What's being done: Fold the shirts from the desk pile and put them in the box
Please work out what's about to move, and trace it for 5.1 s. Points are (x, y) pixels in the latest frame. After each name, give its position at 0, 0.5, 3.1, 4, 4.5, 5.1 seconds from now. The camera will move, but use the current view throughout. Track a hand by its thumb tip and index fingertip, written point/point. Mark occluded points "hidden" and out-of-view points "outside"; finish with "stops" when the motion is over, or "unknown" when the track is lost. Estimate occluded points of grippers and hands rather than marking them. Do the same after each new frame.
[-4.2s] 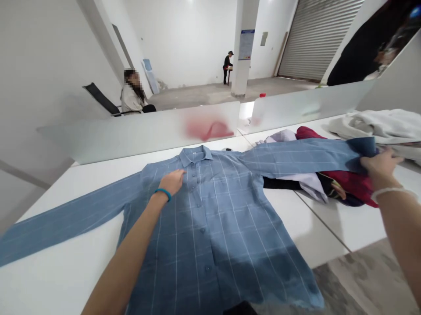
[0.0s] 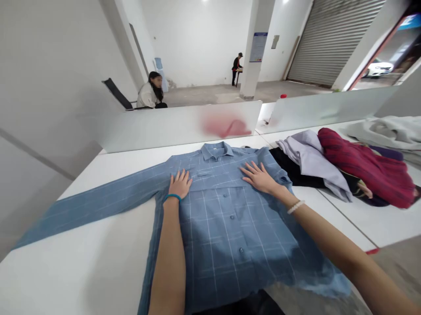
left hand: (190, 177)/(189, 171) (179, 178)/(184, 170) unknown
right hand: (244, 178)/(242, 168) (202, 180)/(201, 169) (203, 166)/(199, 162) (204, 175)/(207, 165) (256, 162)/(261, 148) (244, 165)/(244, 157)

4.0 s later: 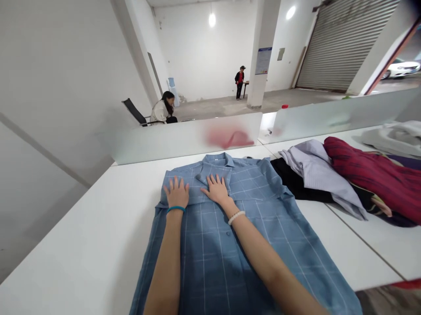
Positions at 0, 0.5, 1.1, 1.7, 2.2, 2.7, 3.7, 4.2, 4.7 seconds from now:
blue checked shirt: (227, 232) (224, 228) (225, 229) (223, 230) (210, 229) (207, 228) (211, 229) (210, 226) (211, 232)
right hand: (202, 186)/(207, 175) (255, 173)/(260, 159) (244, 177)/(244, 168) (242, 174)/(247, 169) (231, 174)/(234, 168) (232, 171)/(239, 163) (236, 167)/(238, 159) (264, 229)/(255, 216) (344, 312)/(327, 296)

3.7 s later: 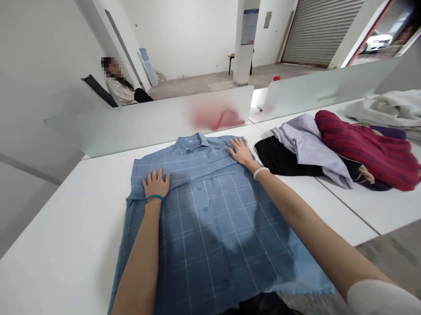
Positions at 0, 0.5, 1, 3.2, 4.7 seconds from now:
blue checked shirt: (207, 214) (206, 213) (208, 219) (212, 226) (206, 216)
right hand: (228, 150)/(230, 141) (262, 209)/(252, 198) (337, 273)/(319, 259) (316, 189)/(286, 194) (236, 253)/(223, 227)

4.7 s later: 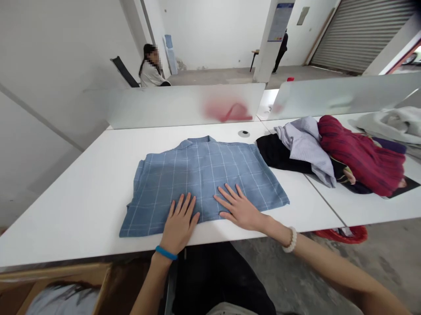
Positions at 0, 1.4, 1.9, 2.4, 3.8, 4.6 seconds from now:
blue checked shirt: (201, 186) (203, 188) (204, 184) (204, 184) (201, 186) (206, 195)
left hand: (199, 216)/(196, 198) (204, 165)/(202, 157) (153, 169)/(146, 163) (151, 169)/(141, 165) (143, 172)/(143, 173) (148, 172)/(147, 174)
right hand: (219, 215)/(213, 195) (198, 176)/(193, 167) (238, 151)/(240, 145) unknown

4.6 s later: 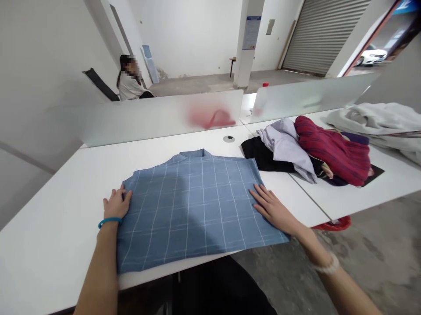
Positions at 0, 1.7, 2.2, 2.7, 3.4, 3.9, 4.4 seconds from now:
blue checked shirt: (196, 208) (196, 213) (173, 206) (158, 214) (147, 221) (145, 218) (147, 222)
left hand: (131, 191)/(130, 194) (191, 178)/(189, 169) (109, 225)/(127, 211) (106, 234)/(116, 220) (88, 242)/(88, 222) (176, 235)/(176, 215) (189, 236)/(183, 215)
right hand: (254, 206)/(249, 191) (281, 220)/(278, 211) (140, 219)/(154, 188) (92, 287)/(96, 247) (163, 259)/(160, 237) (177, 250)/(170, 229) (172, 183)/(176, 169)

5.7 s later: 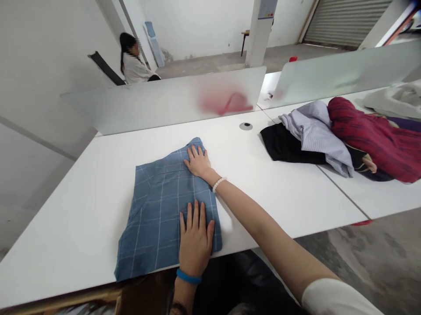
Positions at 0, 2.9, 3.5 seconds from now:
blue checked shirt: (168, 210) outside outside
right hand: (184, 160)/(189, 148) outside outside

